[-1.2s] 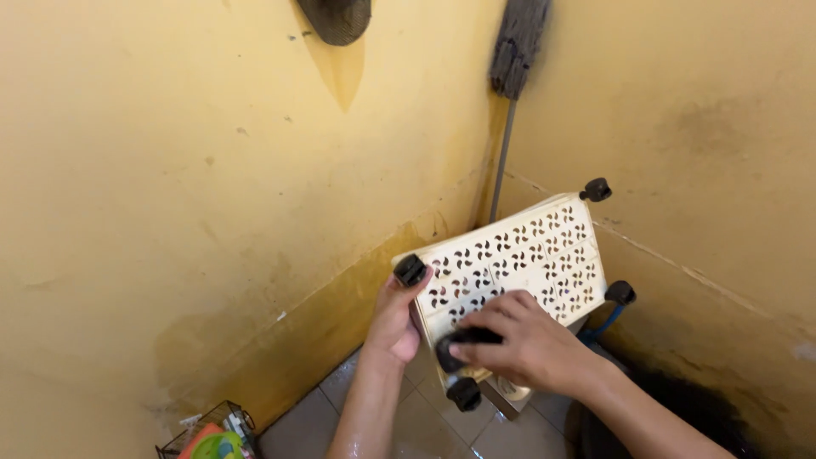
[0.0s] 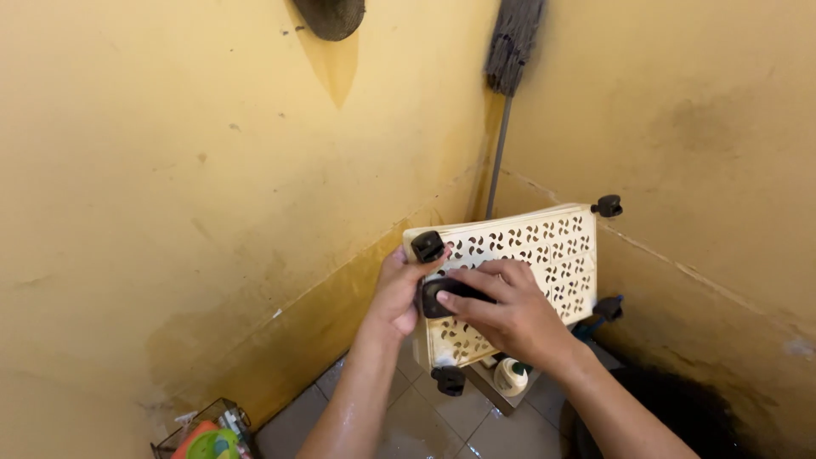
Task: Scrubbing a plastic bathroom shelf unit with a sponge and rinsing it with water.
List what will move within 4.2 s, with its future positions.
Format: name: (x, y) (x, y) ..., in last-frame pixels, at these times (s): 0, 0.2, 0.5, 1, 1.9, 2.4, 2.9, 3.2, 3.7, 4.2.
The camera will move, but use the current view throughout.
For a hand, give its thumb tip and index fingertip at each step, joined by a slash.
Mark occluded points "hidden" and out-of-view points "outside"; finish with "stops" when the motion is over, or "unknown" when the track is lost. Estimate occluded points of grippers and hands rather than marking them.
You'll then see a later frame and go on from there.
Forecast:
cream perforated plastic shelf with black wheels: (510, 270) (516, 275) (510, 263) (518, 256) (510, 246) (522, 249) (435, 345) (421, 441) outside outside
black scrubbing sponge: (449, 298) (457, 339) (515, 339) (635, 222) (608, 206) (464, 291) (481, 382) outside outside outside
left hand: (443, 255)/(440, 242) (438, 254)/(440, 246) (432, 248)/(430, 240) (431, 260)/(438, 246) (424, 291)/(432, 259) (420, 283)/(433, 270) (429, 341)/(422, 321) (430, 433)/(431, 430) outside outside
right hand: (460, 319)/(442, 299) (484, 359)/(449, 346) (528, 358)/(509, 336) (619, 247)/(636, 220) (600, 235)/(615, 205) (474, 314)/(477, 281) (470, 400)/(483, 369) outside outside outside

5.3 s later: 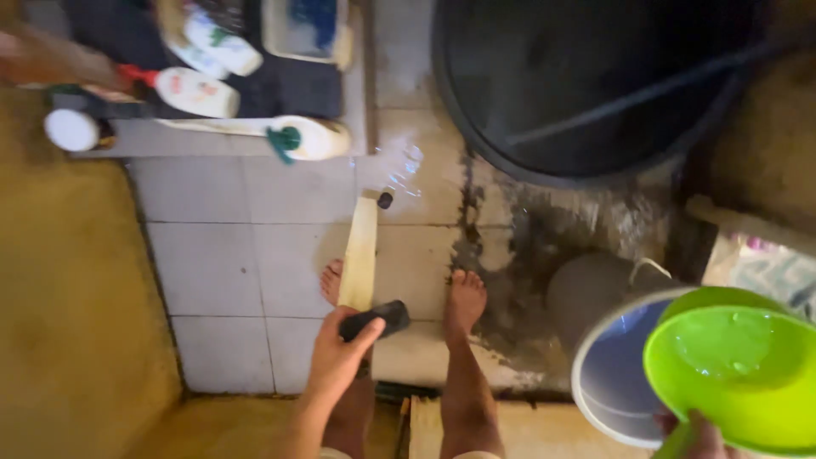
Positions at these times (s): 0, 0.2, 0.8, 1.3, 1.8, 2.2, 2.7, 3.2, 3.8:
cream perforated plastic shelf with black wheels: (360, 265) (345, 279) (274, 289) (239, 299) (232, 269) (226, 247) (264, 306) (263, 311) (271, 272)
black scrubbing sponge: (375, 321) (372, 334) (293, 316) (263, 322) (257, 317) (252, 313) (247, 309) (235, 326) (291, 303)
green plastic water dipper: (688, 336) (677, 258) (433, 187) (73, 360) outside (2, 432) outside outside outside
left hand: (378, 321)/(363, 322) (372, 327)/(361, 332) (286, 318)/(286, 321) (270, 327)/(258, 333) (263, 317)/(263, 299) (266, 314)/(273, 297) (246, 325)/(251, 319) (233, 337)/(245, 336) (266, 342)/(278, 326)

